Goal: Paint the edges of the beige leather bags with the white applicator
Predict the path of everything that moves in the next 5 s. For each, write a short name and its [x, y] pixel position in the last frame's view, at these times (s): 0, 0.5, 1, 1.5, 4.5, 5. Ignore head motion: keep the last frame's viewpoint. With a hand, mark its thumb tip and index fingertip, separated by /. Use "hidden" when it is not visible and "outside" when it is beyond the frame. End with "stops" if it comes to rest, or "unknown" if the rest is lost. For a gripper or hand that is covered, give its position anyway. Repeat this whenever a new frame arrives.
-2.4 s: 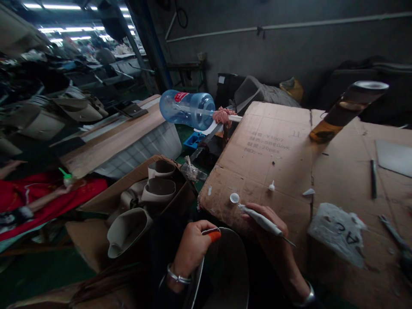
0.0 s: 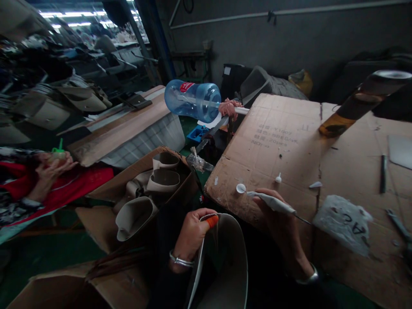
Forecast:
beige leather bag: [221, 260] [220, 261] [220, 266] [221, 271] hidden hidden
white applicator: [274, 203] [270, 207] [279, 201] [260, 204] hidden hidden
left hand: [220, 219]/[219, 217] [222, 218]/[220, 216] [224, 222]/[222, 220] [226, 225]/[225, 224] unknown
right hand: [256, 200]/[255, 195] [253, 204]/[252, 198] [261, 200]/[258, 199] [245, 205]/[245, 210] [158, 174]/[152, 159] [150, 174]/[157, 154]

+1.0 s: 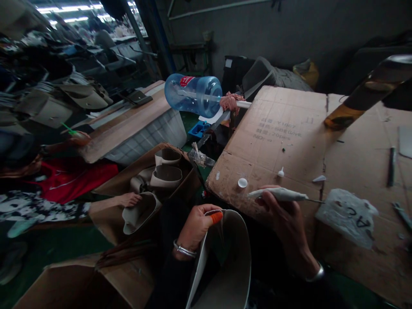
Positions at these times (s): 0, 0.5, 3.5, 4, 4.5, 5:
beige leather bag: [222, 257] [223, 262] hidden hidden hidden [130, 286]
white applicator: [281, 195] [262, 198] hidden hidden [198, 224] [190, 270]
right hand: [262, 194]/[260, 193] [247, 198]/[247, 204] [160, 169]/[154, 154] [152, 169]/[158, 149] [197, 225]/[188, 222] [173, 283]/[163, 271]

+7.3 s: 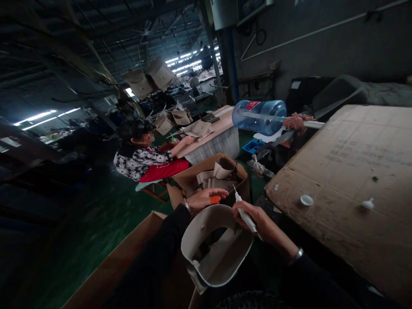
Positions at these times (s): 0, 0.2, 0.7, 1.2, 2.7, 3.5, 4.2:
beige leather bag: [217, 245] [213, 251] [210, 267] [222, 266] [275, 248] [275, 256] [277, 262]
white applicator: [245, 215] [248, 214] [242, 208] [241, 207] [345, 222] [323, 210] [315, 206]
left hand: [222, 201]/[227, 195] [228, 218]/[234, 209] [234, 224]/[238, 217] [233, 218]/[233, 217] [277, 220]/[281, 222] [281, 224]/[285, 225] [283, 227]/[287, 230]
right hand: [238, 219]/[234, 216] [239, 219]/[235, 209] [237, 218]/[232, 203] [234, 214]/[232, 200] [324, 216]/[323, 207] [305, 207]/[303, 212] [298, 206]/[305, 220]

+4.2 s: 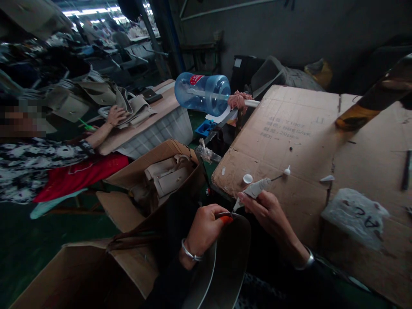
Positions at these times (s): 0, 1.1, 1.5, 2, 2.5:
beige leather bag: [225, 260] [221, 258] [218, 256] [219, 258] [218, 267]
white applicator: [254, 191] [281, 185] [279, 188] [284, 188] [261, 197]
left hand: [230, 218]/[233, 219] [226, 219]/[225, 214] [224, 214]/[221, 211] [227, 216]/[225, 214] [228, 219]/[228, 217]
right hand: [241, 196]/[247, 206] [261, 184]/[258, 184] [262, 185]/[261, 182] [268, 186]/[265, 182] [246, 199]/[246, 206]

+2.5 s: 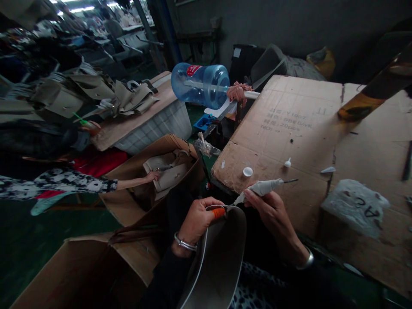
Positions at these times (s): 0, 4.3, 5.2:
beige leather bag: [219, 257] [146, 256] [139, 217]
white applicator: [261, 189] [206, 195] [204, 201]
left hand: [228, 212]/[227, 209] [127, 207]/[128, 205] [82, 226]/[78, 226]
right hand: [246, 192]/[246, 198] [200, 196]/[197, 191] [202, 200]/[196, 194]

